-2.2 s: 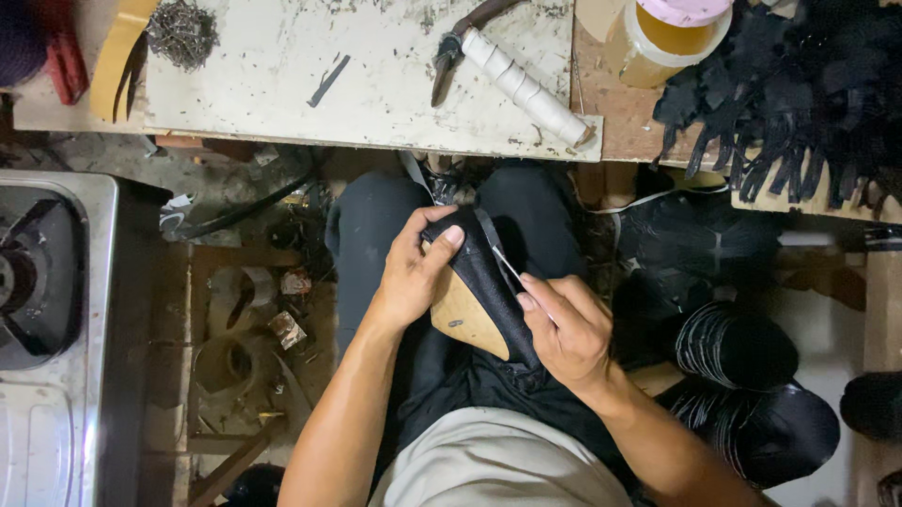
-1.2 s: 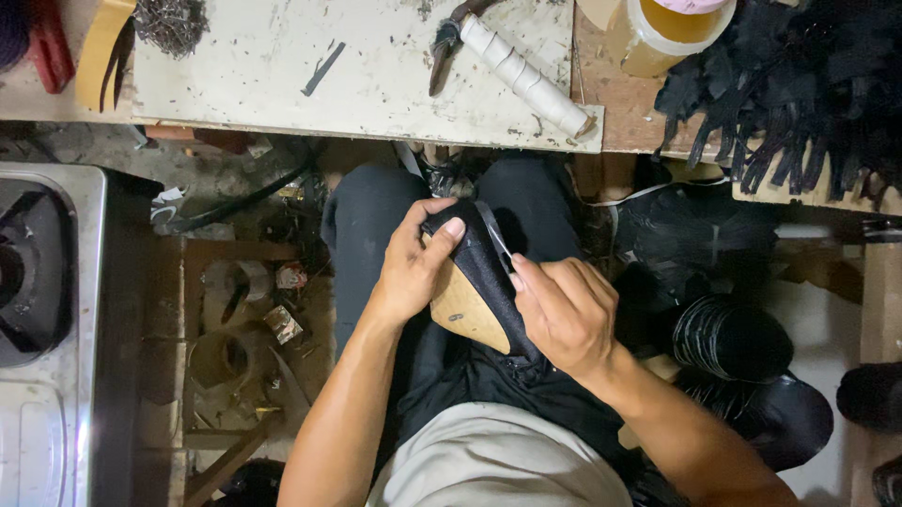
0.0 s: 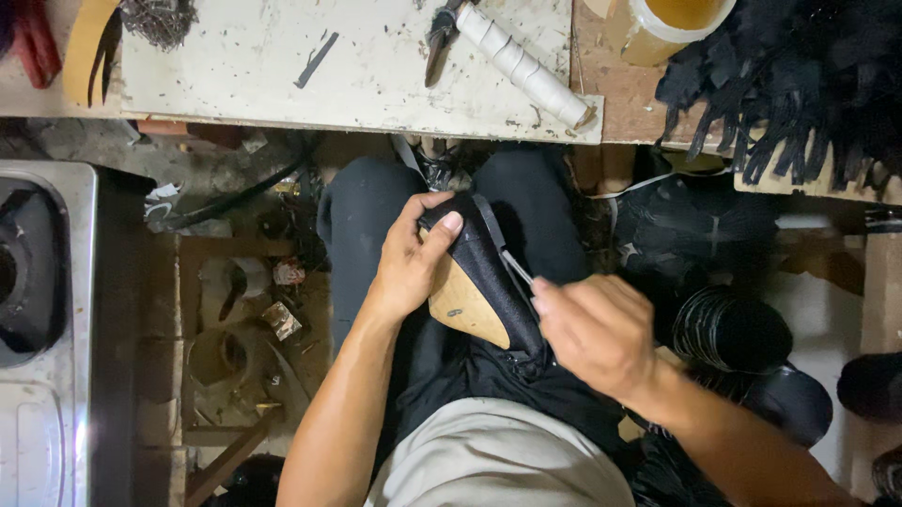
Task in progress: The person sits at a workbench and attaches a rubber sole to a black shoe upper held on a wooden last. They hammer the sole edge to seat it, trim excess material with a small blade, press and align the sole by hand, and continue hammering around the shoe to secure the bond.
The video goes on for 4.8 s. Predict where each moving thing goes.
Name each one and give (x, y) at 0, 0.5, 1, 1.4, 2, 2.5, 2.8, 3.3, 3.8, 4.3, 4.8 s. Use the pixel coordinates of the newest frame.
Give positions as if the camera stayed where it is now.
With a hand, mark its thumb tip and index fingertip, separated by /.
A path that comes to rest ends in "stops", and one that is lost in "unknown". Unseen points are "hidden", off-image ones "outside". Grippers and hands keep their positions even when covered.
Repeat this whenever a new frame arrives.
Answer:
thin metal tool: (519, 270) (723, 26) (729, 10) (753, 34) (525, 242) (495, 228) (496, 241) (506, 262) (613, 171) (595, 71) (595, 71)
left hand: (454, 219)/(452, 202) (452, 221)/(450, 203) (455, 220)/(454, 202) (455, 218)/(453, 200) (453, 219)/(452, 202) (454, 219)/(454, 200) (454, 219)/(453, 201) (453, 218)/(453, 201) (452, 220)/(452, 202) (414, 209)/(424, 197) (389, 218)/(419, 216)
right hand: (549, 296)/(542, 279) (735, 42)/(736, 26) (732, 13)/(735, 2) (769, 36)/(762, 35) (538, 256)/(538, 238) (515, 252)/(511, 235) (519, 270)/(509, 251) (530, 298)/(518, 276) (616, 198)/(617, 173) (578, 239)/(581, 200) (552, 347)/(573, 295)

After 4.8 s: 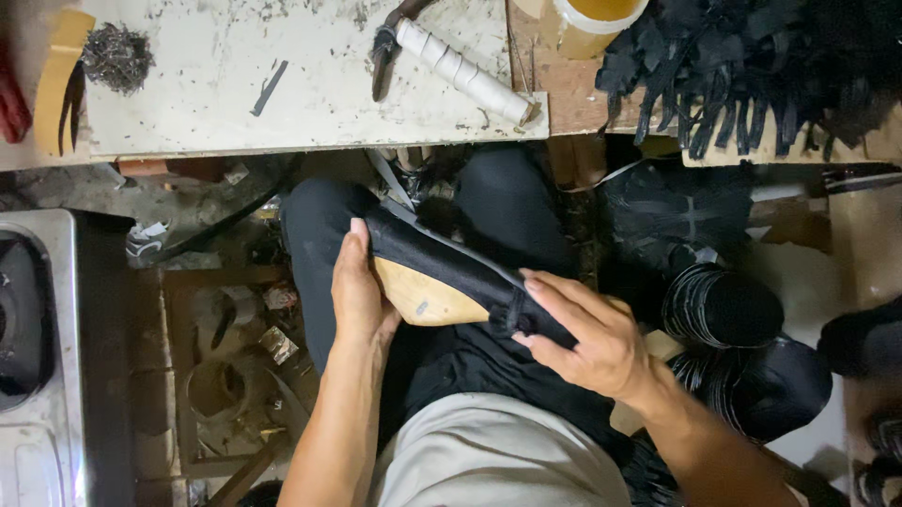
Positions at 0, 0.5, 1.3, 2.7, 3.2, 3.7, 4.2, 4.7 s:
black shoe on wooden last: (458, 284) (504, 260) (462, 260) outside outside outside outside hidden
black shoe on wooden last: hidden hidden hidden outside outside outside (574, 193) (471, 310)
left hand: (357, 226)/(388, 221) (454, 308)/(443, 269) (432, 279)/(435, 255) (386, 208)/(385, 199) (394, 203)/(395, 196) (392, 202)/(393, 195) (421, 225)/(409, 140) (496, 313)/(463, 246)
right hand: (524, 333)/(535, 280) (598, 235)/(563, 213) (517, 255)/(515, 207) outside outside outside (689, 195)/(584, 164) (517, 260)/(489, 246)

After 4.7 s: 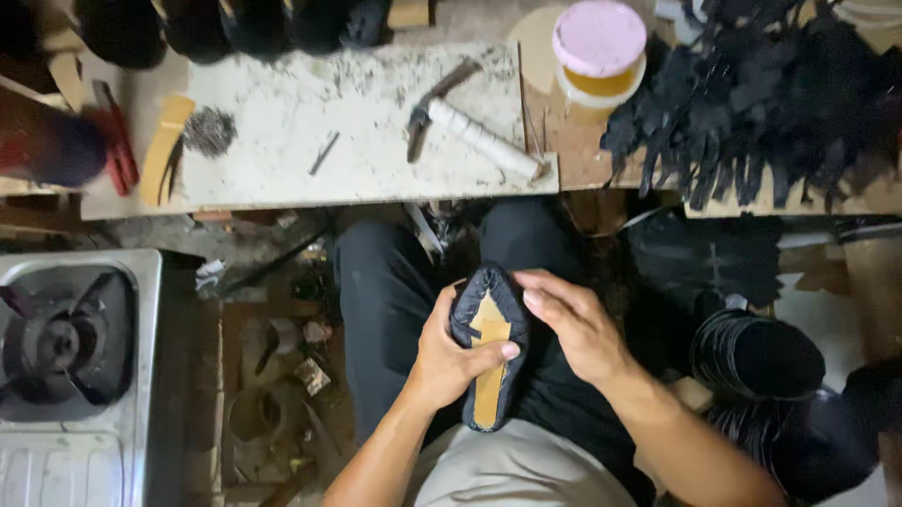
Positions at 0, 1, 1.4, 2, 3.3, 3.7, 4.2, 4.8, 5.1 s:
black shoe on wooden last: (489, 345) (473, 349) (455, 333) (457, 334) (466, 338) (471, 339) (441, 325) (454, 341) (463, 340)
black rubber sole: (366, 23) (366, 23) (366, 23) outside (548, 253) (567, 288) (519, 362) (510, 365) (510, 378)
left hand: (513, 349)/(484, 287) (464, 303)/(457, 261) (424, 269)/(441, 248) (433, 264)/(448, 251) (413, 272)/(427, 258) (385, 292)/(425, 257) (393, 320)/(451, 278) (439, 346)/(451, 289) (445, 356)/(441, 302)
right hand: (532, 300)/(508, 287) (483, 298)/(470, 271) (511, 294)/(504, 273) (354, 57)/(341, 5) (578, 291)/(602, 250) (582, 301)/(572, 280) (527, 366)/(522, 349) (522, 370)/(517, 353) (521, 383)/(517, 366)

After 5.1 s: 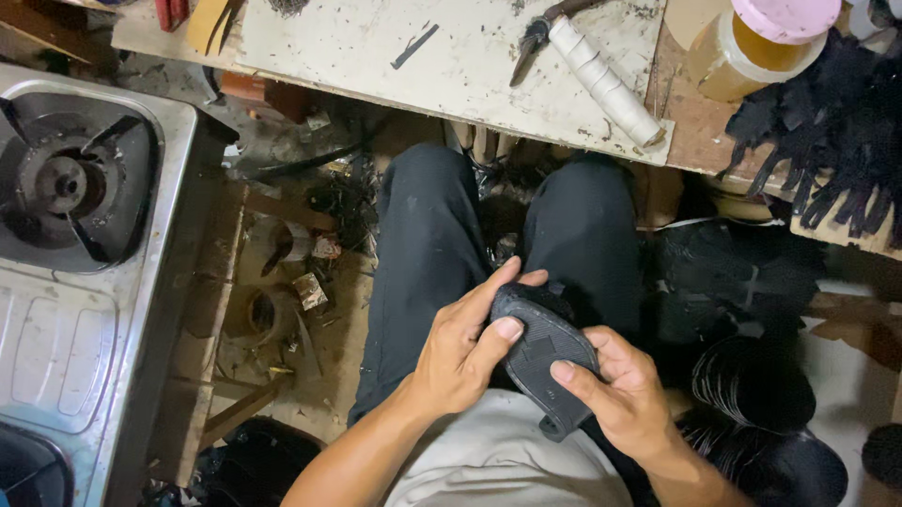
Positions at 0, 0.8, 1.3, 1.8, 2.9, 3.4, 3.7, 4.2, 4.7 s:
black shoe on wooden last: (538, 313) (499, 352) (485, 347) (477, 335) (484, 341) (486, 344) (479, 335) (528, 279) (528, 268)
black rubber sole: (545, 359) (497, 398) (455, 377) (462, 367) (464, 371) (471, 376) (488, 372) (546, 309) (535, 309)
left hand: (510, 324)/(515, 264) (454, 356)/(466, 320) (400, 336)/(405, 315) (413, 349)/(417, 319) (437, 348)/(447, 324) (453, 357)/(457, 333) (430, 352)/(429, 332) (501, 344)/(489, 299) (513, 340)/(492, 302)
right hand: (561, 369)/(558, 350) (502, 408)/(508, 386) (487, 408)/(496, 396) (494, 375)/(502, 372) (492, 380)/(506, 379) (488, 377)/(510, 381) (553, 388)/(546, 365) (584, 274)/(586, 242) (571, 272)/(573, 242)

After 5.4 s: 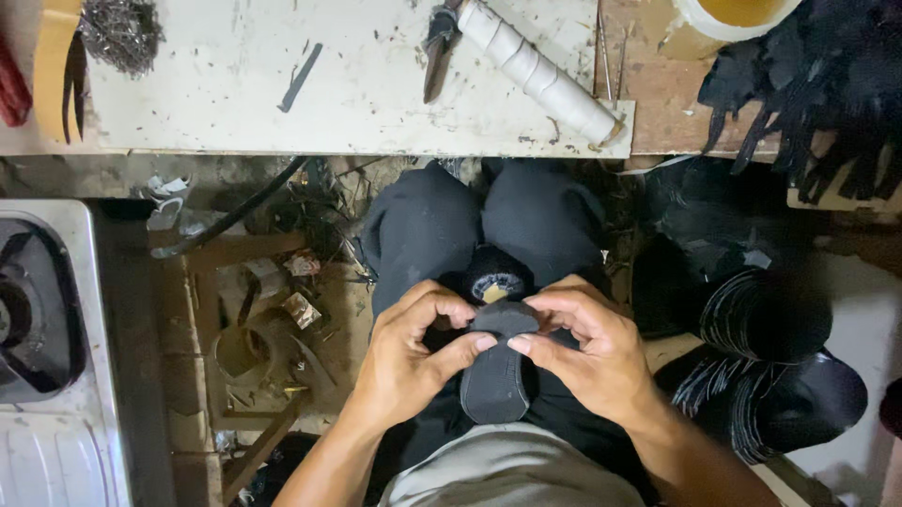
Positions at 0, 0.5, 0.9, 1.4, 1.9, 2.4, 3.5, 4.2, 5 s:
black shoe on wooden last: (495, 289) (496, 280) (495, 279) (506, 324) (489, 372) (477, 387) (445, 392) (456, 390) (453, 388)
black rubber sole: (498, 363) (497, 345) (496, 338) (500, 385) (500, 429) (492, 425) (435, 434) (463, 422) (460, 419)
left hand: (487, 344)/(468, 320) (489, 319)/(463, 299) (484, 313)/(465, 259) (515, 370)/(492, 323) (502, 425)/(465, 388) (489, 434)/(460, 409) (422, 435)/(404, 407) (433, 427)/(407, 399) (442, 429)/(416, 405)
right hand: (521, 345)/(527, 304) (519, 318)/(532, 287) (526, 308)/(537, 275) (534, 349)/(549, 327) (527, 396)/(544, 368) (511, 402)/(515, 381) (449, 432)/(445, 432) (495, 430)/(503, 405) (487, 403)/(510, 399)

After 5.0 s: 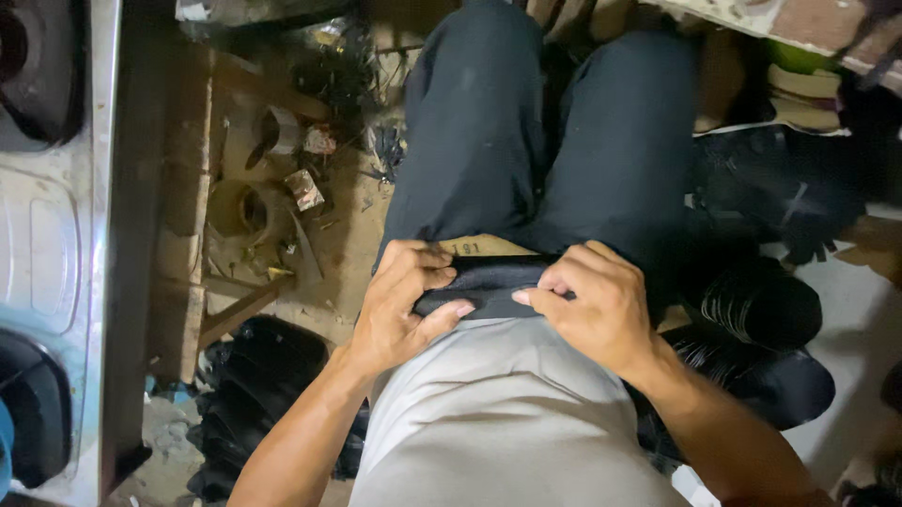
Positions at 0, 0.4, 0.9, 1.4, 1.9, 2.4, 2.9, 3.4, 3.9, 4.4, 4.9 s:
black shoe on wooden last: (493, 270) (532, 285) (548, 279) (551, 290) (546, 302) (535, 316) (542, 294) (558, 239) (562, 239) (510, 281) (514, 284)
black rubber sole: (493, 303) (532, 311) (542, 304) (545, 313) (554, 328) (539, 349) (558, 285) (511, 232) (527, 238) (502, 313) (507, 314)
left hand: (472, 308)/(453, 276) (504, 327)/(538, 253) (527, 313)/(549, 250) (532, 337)/(546, 271) (558, 341)/(569, 270) (535, 362)/(555, 299) (545, 300)/(536, 212) (582, 208)/(513, 21) (489, 119)/(501, 57) (454, 325)/(461, 272) (486, 320)/(500, 275)
right hand: (521, 297)/(549, 294) (550, 315)/(567, 288) (545, 300)/(571, 298) (544, 313)/(569, 278) (560, 326)/(575, 316) (551, 352)/(569, 312) (649, 310)/(621, 225) (558, 289)/(558, 244) (607, 257)/(542, 244) (543, 310)/(542, 287) (530, 324)/(542, 283)

